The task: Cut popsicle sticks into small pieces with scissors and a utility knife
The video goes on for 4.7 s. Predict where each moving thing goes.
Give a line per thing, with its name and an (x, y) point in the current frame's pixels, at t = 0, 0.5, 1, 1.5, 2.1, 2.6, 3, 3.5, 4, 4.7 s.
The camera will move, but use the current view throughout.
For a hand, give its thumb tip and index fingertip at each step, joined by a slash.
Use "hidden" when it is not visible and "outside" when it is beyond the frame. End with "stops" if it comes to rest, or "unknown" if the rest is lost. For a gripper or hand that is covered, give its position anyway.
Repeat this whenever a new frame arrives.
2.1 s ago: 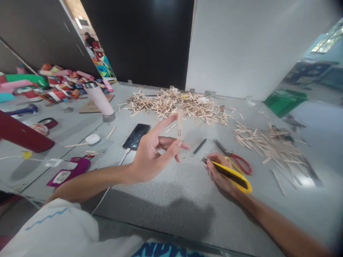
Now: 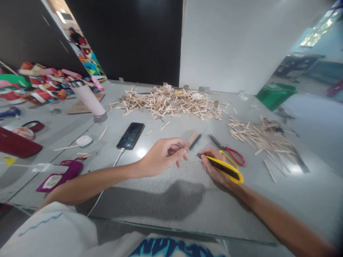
yellow and black utility knife: (221, 166) (225, 164) (224, 164) (224, 171) (221, 173) (220, 172) (221, 174) (223, 176) (220, 173) (220, 174)
wooden popsicle stick: (191, 140) (197, 170) (195, 170) (199, 173) stops
left hand: (189, 151)/(184, 153) (190, 176)/(186, 178) (185, 167)/(186, 173) (189, 188)/(198, 175) (190, 187)/(200, 177) (192, 187)/(201, 175) stops
right hand: (201, 154)/(202, 157) (204, 150)/(204, 154) (203, 151)/(204, 154) (200, 161)/(202, 165) (199, 164)/(201, 168) (198, 163)/(202, 169) (198, 164)/(204, 171) (200, 166)/(206, 173) (197, 163)/(202, 170) (198, 164)/(201, 170)

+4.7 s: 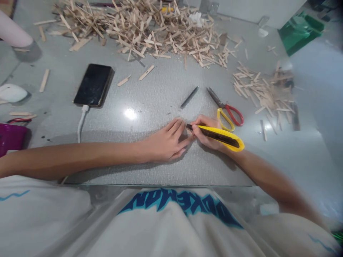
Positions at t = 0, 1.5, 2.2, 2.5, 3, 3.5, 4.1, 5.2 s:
yellow and black utility knife: (216, 136) (207, 126) (216, 115) (217, 120) (210, 133) (210, 132) (207, 133) (207, 133)
wooden popsicle stick: (190, 134) hidden (181, 87) (184, 117) (186, 129) (188, 129) stops
right hand: (191, 125)/(195, 132) (207, 109)/(197, 108) (217, 114)/(214, 118) (214, 124)/(211, 122) (211, 139)/(203, 133) (211, 138)/(203, 132) (209, 138)/(203, 135) (206, 138)/(205, 136)

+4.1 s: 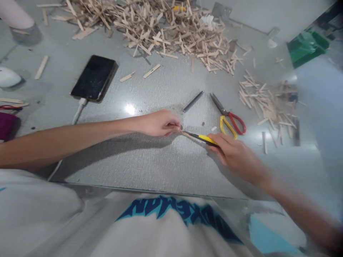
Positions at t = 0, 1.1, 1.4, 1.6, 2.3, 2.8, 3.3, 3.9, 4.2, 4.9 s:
yellow and black utility knife: (208, 141) (208, 140) (204, 144) (203, 142) (204, 145) (206, 141) (205, 140) (206, 139) (204, 141) (210, 134)
wooden popsicle stick: (187, 135) (188, 136) (187, 133) (187, 133) (187, 133) (188, 129) (188, 130) (188, 129) (188, 131) (184, 118)
left hand: (179, 131)/(170, 136) (176, 131)/(170, 135) (178, 131)/(170, 135) (176, 130)/(169, 134) (179, 130)/(171, 135) (179, 129)/(170, 135) (178, 129)/(169, 134) (176, 128)/(170, 133) (177, 129)/(170, 135) (183, 119)/(178, 125)
right hand: (209, 146)/(203, 142) (206, 146)/(205, 142) (216, 144)/(206, 142) (214, 143)/(203, 139) (214, 145)/(203, 139) (211, 144)/(205, 137) (213, 142)/(206, 139) (217, 140)/(205, 136) (220, 142)/(205, 136) (208, 139)/(206, 138)

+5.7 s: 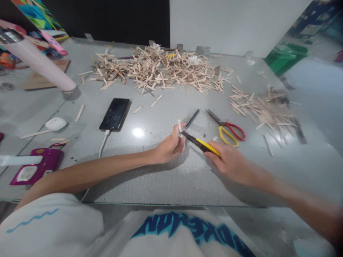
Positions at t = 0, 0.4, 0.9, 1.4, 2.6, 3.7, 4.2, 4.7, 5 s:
yellow and black utility knife: (205, 146) (207, 145) (201, 150) (200, 151) (201, 148) (203, 146) (232, 139) (213, 153) (211, 154)
wooden popsicle stick: (180, 128) (182, 131) (180, 131) (181, 130) (182, 131) (183, 133) (184, 139) (188, 144) (191, 146)
left hand: (186, 141)/(188, 127) (186, 143)/(186, 128) (187, 143)/(186, 128) (186, 143)/(187, 127) (186, 143)/(187, 128) (191, 142)/(184, 135) (190, 131)/(185, 133) (188, 137)/(183, 144) (186, 138)/(181, 145)
right hand: (203, 154)/(205, 159) (203, 155)/(209, 162) (201, 156)/(205, 161) (201, 155)/(205, 160) (200, 154)/(207, 160) (202, 151)/(210, 157) (229, 145)/(235, 152) (212, 160)/(208, 155) (213, 161)/(206, 154)

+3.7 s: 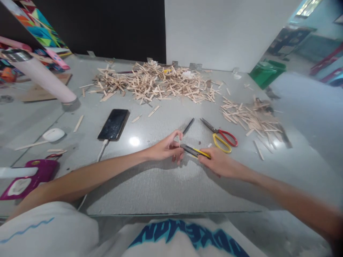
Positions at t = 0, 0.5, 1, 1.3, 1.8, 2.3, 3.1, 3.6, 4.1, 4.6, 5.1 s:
yellow and black utility knife: (199, 153) (225, 145) (208, 159) (206, 161) (206, 162) (206, 163) (206, 162) (206, 164) (208, 159) (206, 160) (205, 158)
wooden popsicle stick: (179, 141) (180, 146) (184, 151) (187, 153) (188, 155) (187, 154) (187, 152) stops
left hand: (187, 149)/(181, 143) (186, 139)/(181, 141) (184, 144)/(179, 152) (182, 145)/(178, 153) (182, 145)/(176, 153) (181, 145)/(175, 153) (181, 145)/(175, 153) (181, 150)/(177, 158) (183, 150)/(177, 157) (183, 150)/(175, 156) (182, 150)/(174, 155)
right hand: (198, 157)/(205, 163) (222, 151)/(228, 157) (208, 166)/(204, 162) (208, 166)/(202, 161) (208, 168)/(201, 162) (207, 168)/(201, 164) (206, 168)/(202, 163) (214, 169)/(206, 161) (210, 164)/(212, 161) (217, 160)/(208, 159) (216, 158)/(209, 158)

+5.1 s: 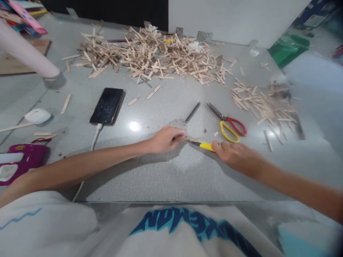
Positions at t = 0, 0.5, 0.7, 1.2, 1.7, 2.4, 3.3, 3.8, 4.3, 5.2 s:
yellow and black utility knife: (209, 147) (209, 145) (214, 138) (202, 143) (203, 143) (205, 145) (211, 150) (271, 125) (260, 128) (258, 126)
wooden popsicle stick: (192, 139) (192, 137) (187, 124) (181, 122) (181, 125) (182, 126) (188, 135) (183, 122) (185, 120) (188, 135)
left hand: (185, 138)/(176, 143) (187, 138)/(177, 143) (188, 130)/(185, 135) (191, 137)/(186, 114) (187, 141)/(186, 118) (184, 142)/(186, 120) (198, 146)/(190, 137) (192, 129)/(188, 125) (195, 134)/(194, 129) (188, 143)/(179, 148)
right hand: (222, 148)/(213, 148) (218, 145)/(211, 145) (213, 145)/(214, 146) (200, 150)/(206, 157) (201, 151)/(210, 160) (201, 151)/(210, 161) (204, 151)/(214, 162) (265, 124)/(262, 134) (251, 129)/(249, 128) (254, 116)/(242, 112)

